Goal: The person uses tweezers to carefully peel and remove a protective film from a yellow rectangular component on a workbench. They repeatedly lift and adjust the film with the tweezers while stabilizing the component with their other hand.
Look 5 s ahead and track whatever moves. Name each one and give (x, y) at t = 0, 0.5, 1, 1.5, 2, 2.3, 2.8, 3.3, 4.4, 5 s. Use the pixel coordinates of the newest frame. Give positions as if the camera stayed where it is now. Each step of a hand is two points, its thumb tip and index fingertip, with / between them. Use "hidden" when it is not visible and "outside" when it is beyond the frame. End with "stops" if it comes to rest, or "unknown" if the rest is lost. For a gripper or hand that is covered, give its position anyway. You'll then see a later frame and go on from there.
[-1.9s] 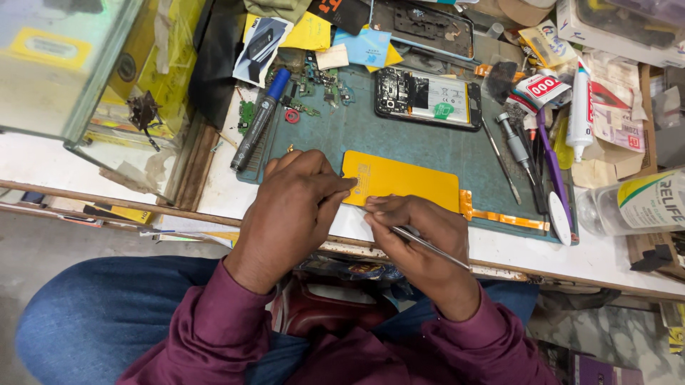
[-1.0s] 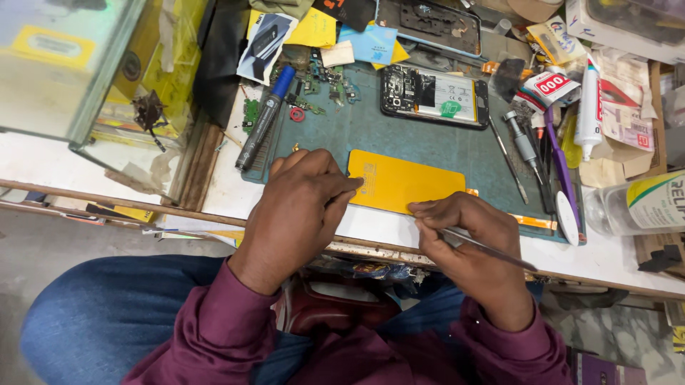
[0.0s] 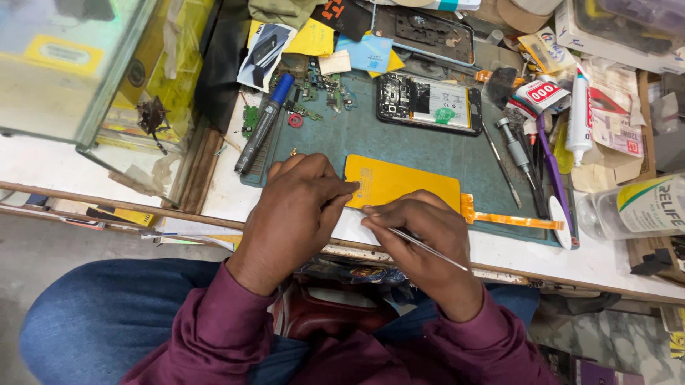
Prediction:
metal tweezers: (417, 243) (414, 237) (404, 244) (443, 232) (453, 222) (451, 218) (448, 232) (432, 232) (436, 229) (431, 226)
left hand: (347, 199)/(353, 190) (326, 208)/(353, 189) (322, 205)/(350, 190) (365, 216)/(354, 188) (341, 210)/(354, 188) (336, 207)/(353, 190) (346, 212)/(355, 192) (336, 207)/(354, 191) stops
right hand: (368, 225)/(377, 220) (365, 226)/(377, 218) (358, 232)/(359, 220) (393, 214)/(398, 203) (405, 208)/(412, 199) (414, 205)/(419, 188) (408, 214)/(410, 205) (392, 221)/(394, 210) (389, 220)/(394, 209) (386, 219)/(391, 208)

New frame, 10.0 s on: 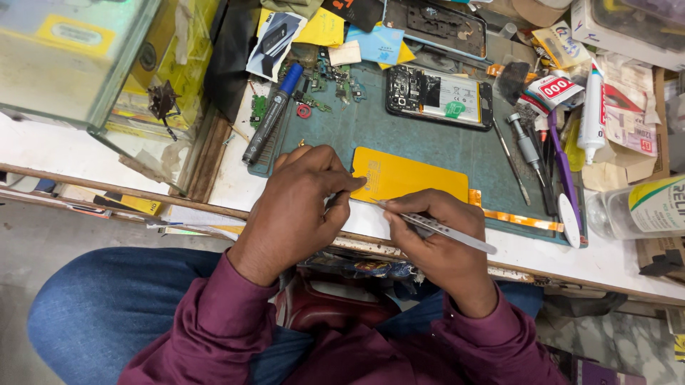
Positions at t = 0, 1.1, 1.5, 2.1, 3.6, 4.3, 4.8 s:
metal tweezers: (435, 226) (469, 228) (503, 235) (503, 233) (531, 249) (534, 252) (527, 253)
left hand: (343, 200)/(360, 185) (344, 199)/(361, 186) (352, 204)/(360, 185) (350, 204)/(359, 186) (362, 208)/(346, 189) stops
right hand: (390, 216)/(395, 207) (417, 220)/(418, 211) (449, 225)/(448, 216) (449, 224)/(450, 215) (483, 230)/(489, 223) (480, 230)/(486, 226) (474, 233)/(481, 227)

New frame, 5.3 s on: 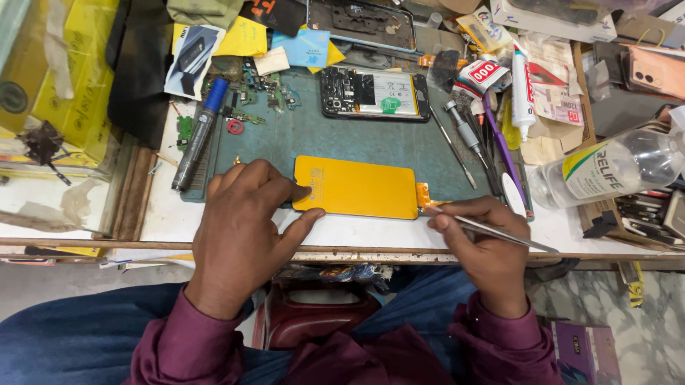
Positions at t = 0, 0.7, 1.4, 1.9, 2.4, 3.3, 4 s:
metal tweezers: (492, 231) (407, 211) (358, 198) (352, 194) (356, 184) stops
left hand: (317, 217)/(299, 198) (324, 216)/(304, 190) (327, 205)/(294, 196) stops
right hand: (442, 217)/(447, 208) (366, 207)/(369, 192) (326, 195)/(325, 180) (326, 189)/(325, 172) (325, 181)/(325, 170) stops

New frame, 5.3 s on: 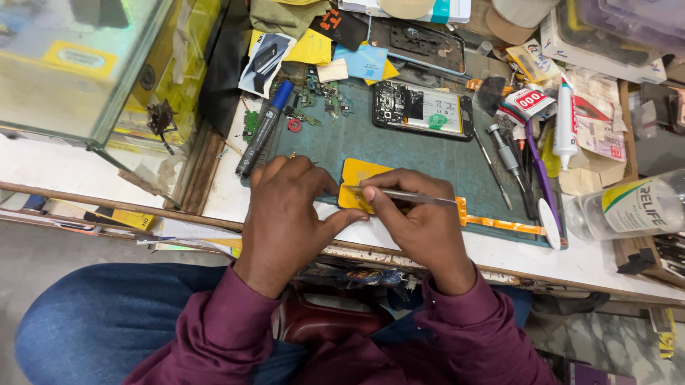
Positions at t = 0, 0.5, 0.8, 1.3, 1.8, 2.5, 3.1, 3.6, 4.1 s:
metal tweezers: (400, 196) (397, 200) (397, 204) (400, 202) (419, 192) (394, 208) (393, 208) (394, 208) (399, 211)
left hand: (363, 219)/(328, 198) (362, 212)/(335, 179) (365, 211)/(333, 186) (363, 212)/(335, 187) (363, 217)/(331, 193) stops
right hand: (368, 191)/(368, 185) (365, 196)/(364, 189) (365, 202)/(365, 197) (364, 206)/(368, 201) (384, 187)/(387, 172) (364, 200)/(364, 189) (363, 200)/(361, 189) (363, 199)/(365, 191) (365, 201)/(366, 194)

